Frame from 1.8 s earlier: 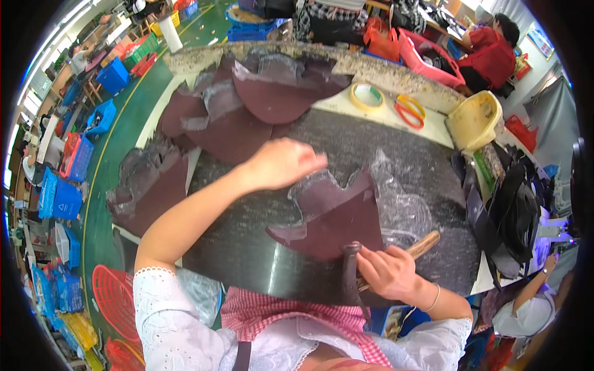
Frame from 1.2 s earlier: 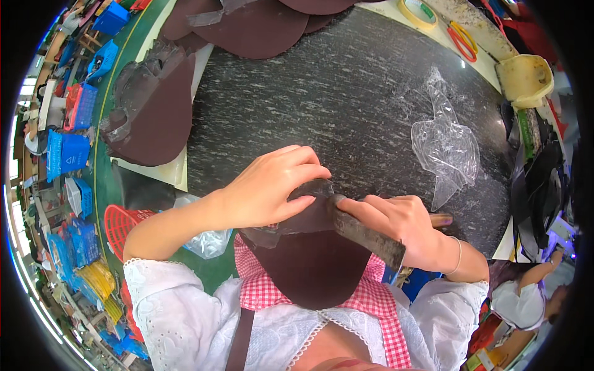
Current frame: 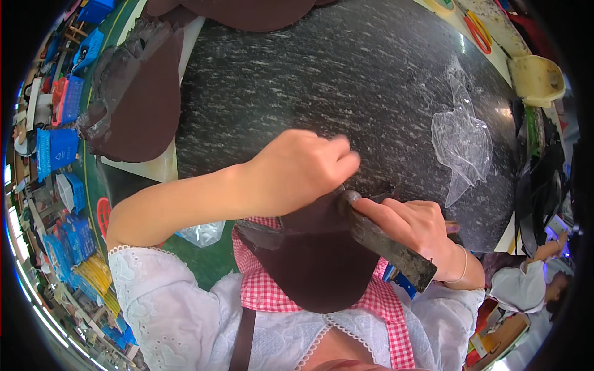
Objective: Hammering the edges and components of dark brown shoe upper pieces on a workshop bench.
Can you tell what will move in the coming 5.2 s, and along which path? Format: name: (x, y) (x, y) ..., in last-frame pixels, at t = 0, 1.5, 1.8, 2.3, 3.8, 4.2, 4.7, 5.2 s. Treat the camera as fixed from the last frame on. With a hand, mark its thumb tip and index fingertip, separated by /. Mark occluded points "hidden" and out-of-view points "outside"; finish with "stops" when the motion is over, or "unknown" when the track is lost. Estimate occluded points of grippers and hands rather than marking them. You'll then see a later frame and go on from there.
wooden-handled metal hammer: (394, 241) (387, 218) (384, 216) (370, 218) (386, 161) (387, 160) (376, 158) (359, 161)
dark brown shoe upper piece: (317, 252) (315, 249) (318, 251) (321, 252) (326, 219) (326, 216) (328, 219) (331, 215)
left hand: (334, 168)/(333, 161) (301, 196)/(311, 183) (304, 202)/(314, 191) (293, 206)/(304, 194) (301, 181)/(310, 171) (300, 174)/(299, 147) (308, 193)/(313, 171) (310, 192)/(313, 181)
right hand: (374, 241)/(357, 201) (368, 211)/(351, 174) (363, 211)/(342, 171) (355, 204)/(332, 175) (360, 160)/(342, 133) (354, 171)/(340, 139) (356, 175)/(331, 134) (346, 161)/(330, 135)

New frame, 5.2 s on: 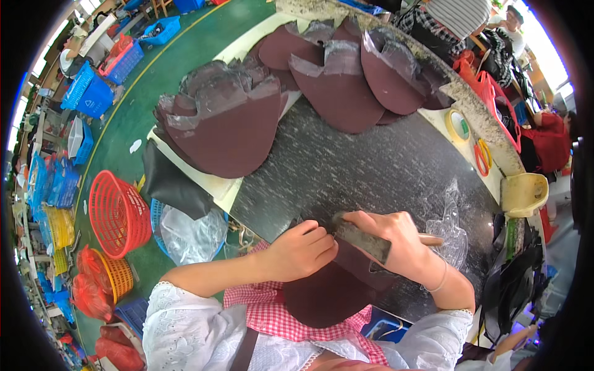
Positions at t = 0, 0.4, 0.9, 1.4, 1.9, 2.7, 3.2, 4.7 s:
wooden-handled metal hammer: (368, 240) (401, 125) (435, 112) (410, 254) (401, 271) (389, 262) (393, 252) (411, 247)
dark brown shoe upper piece: (332, 276) (225, 125) (219, 133) stops
dark brown shoe upper piece: (338, 91) (338, 91) (384, 186) (324, 282) (323, 291) (327, 292) (328, 292) (325, 272)
dark brown shoe upper piece: (394, 74) (394, 74) (402, 76) (399, 87) stops
left hand: (323, 255)/(329, 247) (248, 112)/(250, 95) (411, 198)/(422, 180) (331, 248)/(340, 226) (327, 240)/(344, 236) (321, 249)/(336, 241) (318, 255)/(331, 244) (326, 232)/(348, 225)
right hand: (359, 239)/(356, 218) (390, 133)/(391, 114) (432, 110)/(435, 104) (387, 253)/(384, 226) (376, 271)/(377, 239) (366, 263)/(365, 228) (365, 254)/(362, 229) (382, 246)/(382, 223)

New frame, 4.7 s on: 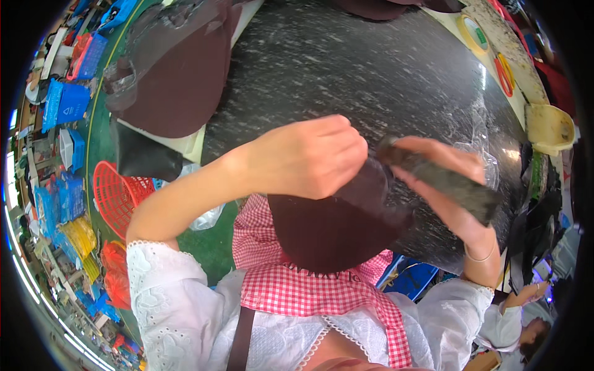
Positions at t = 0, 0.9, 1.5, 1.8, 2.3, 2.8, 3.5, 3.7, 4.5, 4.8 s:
wooden-handled metal hammer: (440, 180) (418, 179) (412, 172) (412, 177) (423, 180) (414, 177) (428, 48) (468, 170) (446, 280) (424, 308)
dark brown shoe upper piece: (334, 211) (336, 209) (337, 212) (342, 213) (342, 217) (340, 215) (171, 79) stops
dark brown shoe upper piece: outside outside outside outside outside outside outside (468, 74) (447, 254) (399, 293)
left hand: (328, 163)/(354, 152) (337, 166)/(348, 148) (340, 172)/(342, 164) (342, 175)/(351, 153) (336, 183)/(349, 167) (332, 192)/(345, 179) (319, 7)/outside (342, 16)/outside (443, 91)/(434, 73) (372, 210)/(380, 201)
right hand: (402, 178)/(399, 146) (388, 181)/(380, 147) (383, 171)/(379, 144) (388, 180)/(379, 142) (391, 194)/(386, 151) (386, 185)/(377, 152) (423, 57)/(417, 35) (454, 165)/(460, 137) (439, 259)/(441, 274) (411, 308)/(418, 306)

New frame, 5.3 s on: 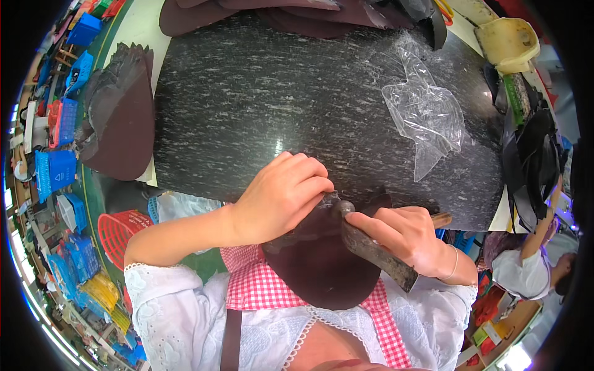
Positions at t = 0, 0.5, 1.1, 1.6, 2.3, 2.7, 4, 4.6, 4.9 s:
wooden-handled metal hammer: (381, 249) (384, 251) (393, 239) (385, 233) (380, 225) (420, 201) (368, 158) (406, 138) (398, 126)
dark brown shoe upper piece: (323, 254) (323, 253) (321, 257) (318, 257) (317, 259) (303, 236) (305, 227) (299, 186) (297, 177)
left hand: (317, 200)/(332, 188) (312, 203)/(327, 196) (311, 205)/(327, 200) (307, 209)/(322, 200) (302, 219)/(313, 206) (305, 193)/(322, 180) (289, 183)/(297, 169) (306, 142)/(313, 129) (308, 146)/(318, 133)
right hand: (368, 242)/(351, 214) (369, 249)/(351, 214) (371, 236)/(359, 200) (367, 234)/(356, 187) (358, 218)/(340, 183) (382, 197)/(373, 153) (335, 162)/(317, 141) (364, 144)/(358, 119) (352, 143)/(345, 123)

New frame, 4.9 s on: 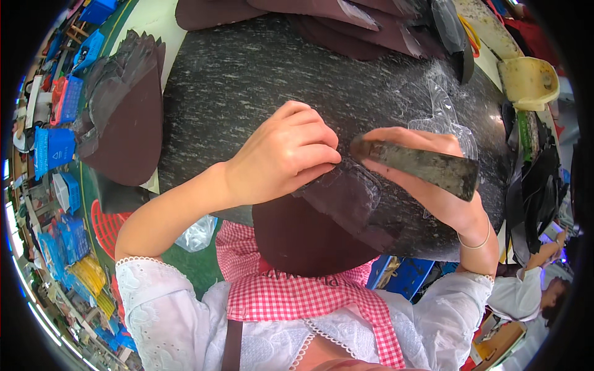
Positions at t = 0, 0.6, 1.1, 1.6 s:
wooden-handled metal hammer: (420, 167) (418, 169) (406, 173) (399, 172)
left hand: (324, 170)/(336, 160) (318, 179)/(332, 168) (320, 170)/(327, 158) (316, 179)/(327, 162)
right hand: (372, 177)/(367, 155) (377, 178)/(372, 153) (374, 186)/(360, 152) (368, 182)/(355, 148)

